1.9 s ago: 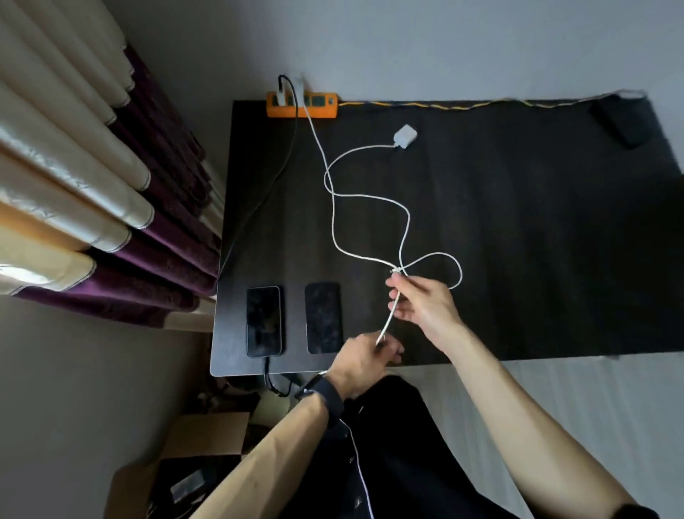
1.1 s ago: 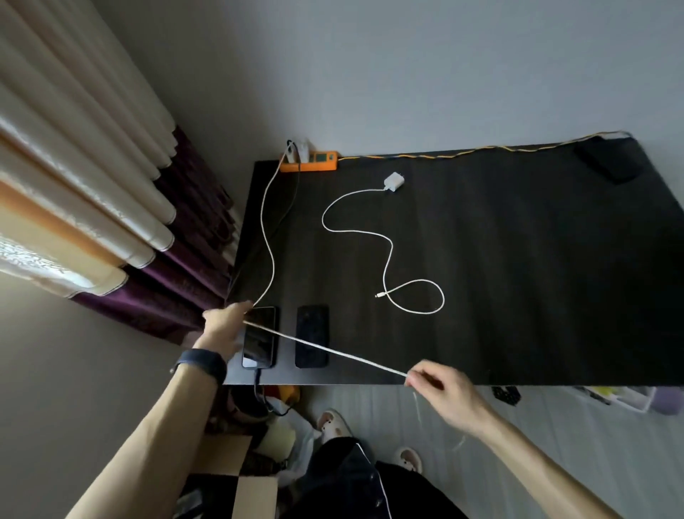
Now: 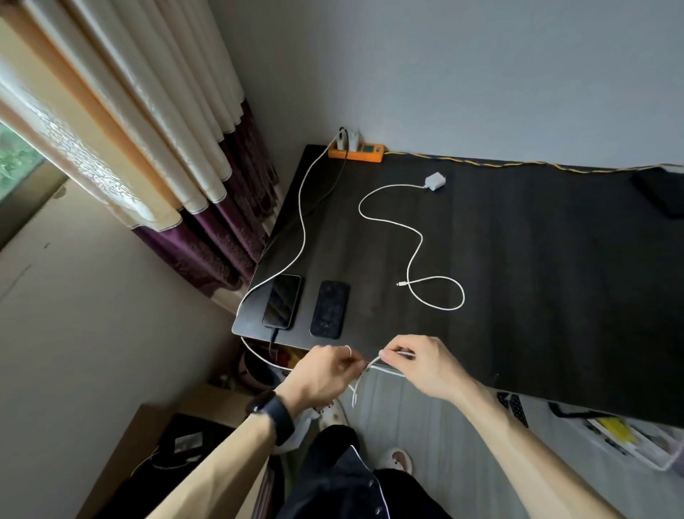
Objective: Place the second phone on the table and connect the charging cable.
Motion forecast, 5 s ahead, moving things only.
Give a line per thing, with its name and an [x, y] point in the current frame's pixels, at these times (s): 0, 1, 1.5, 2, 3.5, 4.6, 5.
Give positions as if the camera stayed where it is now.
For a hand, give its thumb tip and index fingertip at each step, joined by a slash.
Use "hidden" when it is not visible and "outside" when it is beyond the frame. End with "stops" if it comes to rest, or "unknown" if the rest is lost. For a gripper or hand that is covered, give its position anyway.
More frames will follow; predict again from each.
smudged dark smartphone: [330, 309] [330, 309] [330, 309] [330, 309] [332, 281] [388, 314] [374, 311]
long white charging cable: [251, 349] [304, 374] [285, 338] [268, 333] [332, 346] [307, 326] [304, 325]
left hand: [363, 363]/[362, 364] [282, 355]/[279, 348] [250, 297]/[245, 290] [266, 300]/[265, 293] [332, 273]/[341, 286] [382, 324]/[386, 318] [371, 328]/[368, 304]
right hand: [383, 353]/[383, 361] [401, 314]/[386, 303] [371, 308]/[359, 301] [363, 300]/[350, 303] [416, 343]/[406, 355] [421, 348]/[413, 371] [408, 354]/[401, 376]

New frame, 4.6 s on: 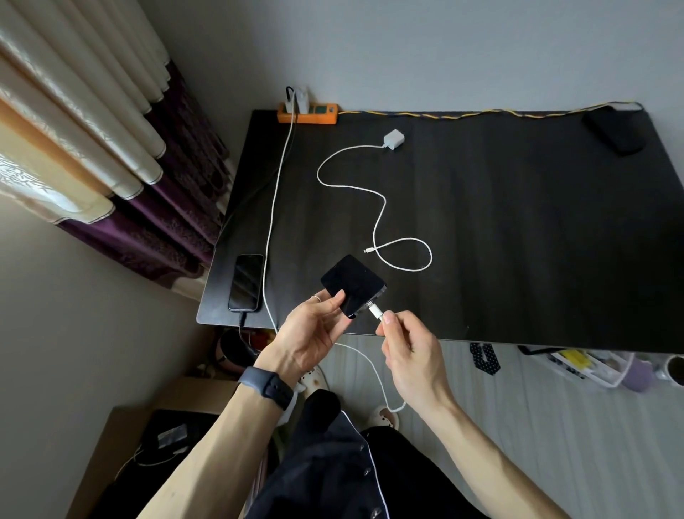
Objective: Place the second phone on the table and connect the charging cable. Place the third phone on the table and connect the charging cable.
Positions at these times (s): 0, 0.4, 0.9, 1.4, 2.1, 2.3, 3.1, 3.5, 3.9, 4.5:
smudged dark smartphone: [353, 285] [339, 283] [299, 319] [296, 283] stops
long white charging cable: [268, 308] [266, 307] [259, 262] [270, 232] stops
left hand: [346, 296]/[351, 289] [337, 301]/[331, 276] [289, 322]/[291, 309] [272, 303]/[267, 274] [273, 313]/[267, 276] [273, 314]/[267, 278] [434, 265]/[437, 259] [539, 279]/[536, 271] [569, 240]/[567, 230] [583, 207]/[569, 187]
right hand: [388, 315]/[382, 339] [376, 322]/[371, 345] [312, 330]/[317, 337] [304, 295]/[306, 299] [287, 291]/[316, 293] [287, 291]/[318, 290] [474, 287]/[473, 275] [653, 299]/[655, 284] [678, 253]/[679, 240] [641, 199]/[651, 185]

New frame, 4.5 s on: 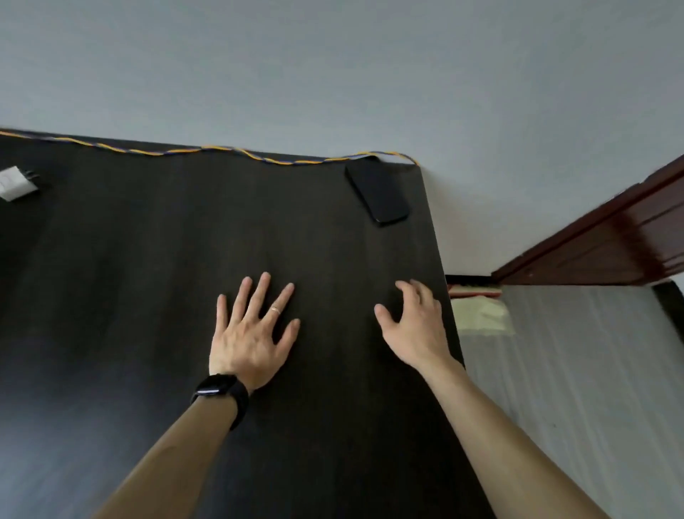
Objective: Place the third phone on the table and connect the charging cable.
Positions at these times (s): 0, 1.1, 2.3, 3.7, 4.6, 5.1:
black smartphone: [376, 190] [379, 236] outside outside outside outside
left hand: [296, 320]/[287, 281] [293, 317]/[285, 281] outside outside outside outside
right hand: [378, 304]/[399, 278] [356, 251]/[401, 243] outside outside outside outside

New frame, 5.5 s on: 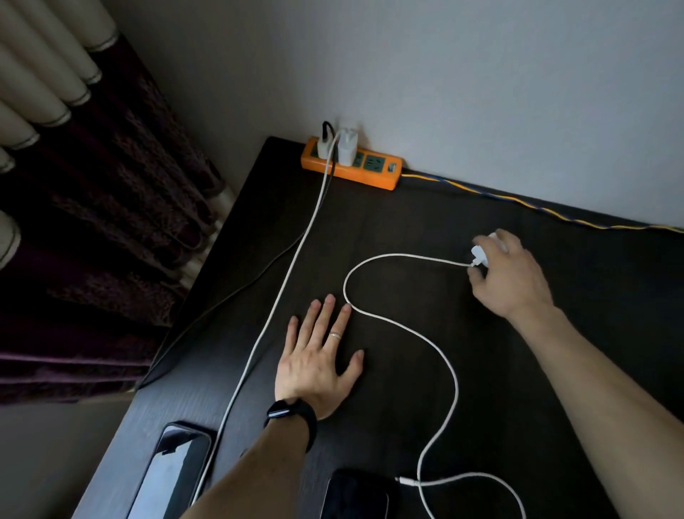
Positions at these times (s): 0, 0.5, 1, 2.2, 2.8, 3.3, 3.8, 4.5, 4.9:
white power adapter: [487, 249] [467, 246] [436, 232] [393, 158] [372, 159] [364, 159] [368, 159] [370, 152] [370, 152]
thin white charging cable: [431, 344] [433, 343] [436, 338] [442, 325] [454, 315] [464, 312] [473, 315] [470, 324] [470, 324]
left hand: [359, 349]/[344, 302] [359, 349]/[344, 302] [358, 348]/[342, 301] [359, 353]/[341, 307] [360, 353]/[342, 306] [359, 350]/[342, 303] [357, 348]/[340, 302] [357, 347]/[341, 302] [346, 457]/[349, 415]
right hand: [474, 272]/[477, 241] [456, 260]/[478, 251] [450, 240]/[441, 226] [389, 168]/[397, 144] [377, 158]/[381, 141] [370, 161]/[362, 131] [369, 166]/[367, 133] [369, 258]/[370, 231] outside

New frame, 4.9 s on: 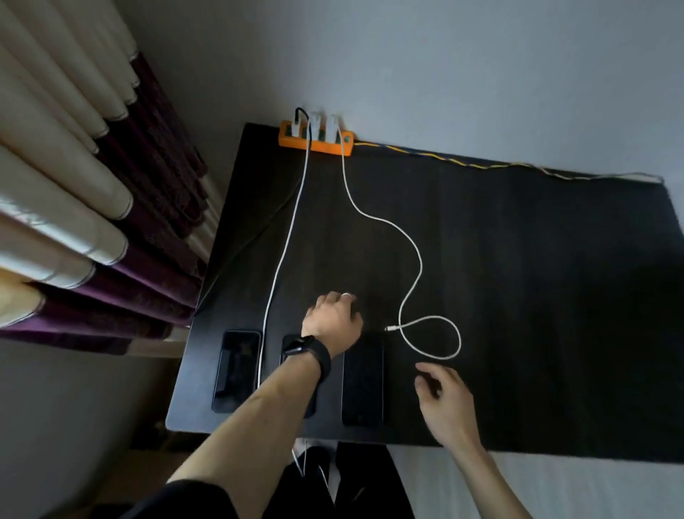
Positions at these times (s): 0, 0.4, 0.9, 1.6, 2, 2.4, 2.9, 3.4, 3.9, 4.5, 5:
black smartphone: [363, 381] [363, 381] [355, 364] [428, 359] [428, 353] [407, 346] [431, 349] [441, 350] [453, 346] [405, 397] [354, 402]
thin white charging cable: [415, 246] [415, 246] [402, 275] [413, 280] [416, 281] [442, 303] [432, 309] [442, 311] [435, 290] [428, 308] [399, 309]
left hand: [357, 312]/[353, 296] [387, 407]/[351, 367] [396, 409]/[346, 368] [499, 415]/[471, 418] [466, 400]/[460, 371] [443, 389]/[444, 378] [475, 398]/[464, 375] [490, 402]/[473, 370] [513, 411]/[499, 362] [436, 447]/[408, 383] [332, 440]/[326, 407]
right hand: [417, 383]/[413, 369] [403, 358]/[399, 332] [432, 368]/[436, 367] [492, 449]/[494, 433] [515, 430]/[518, 458] [555, 465]/[556, 460] [552, 474]/[545, 473] [560, 472]/[554, 466] [562, 466]/[572, 447] [457, 476]/[459, 465] [372, 454]/[380, 452]

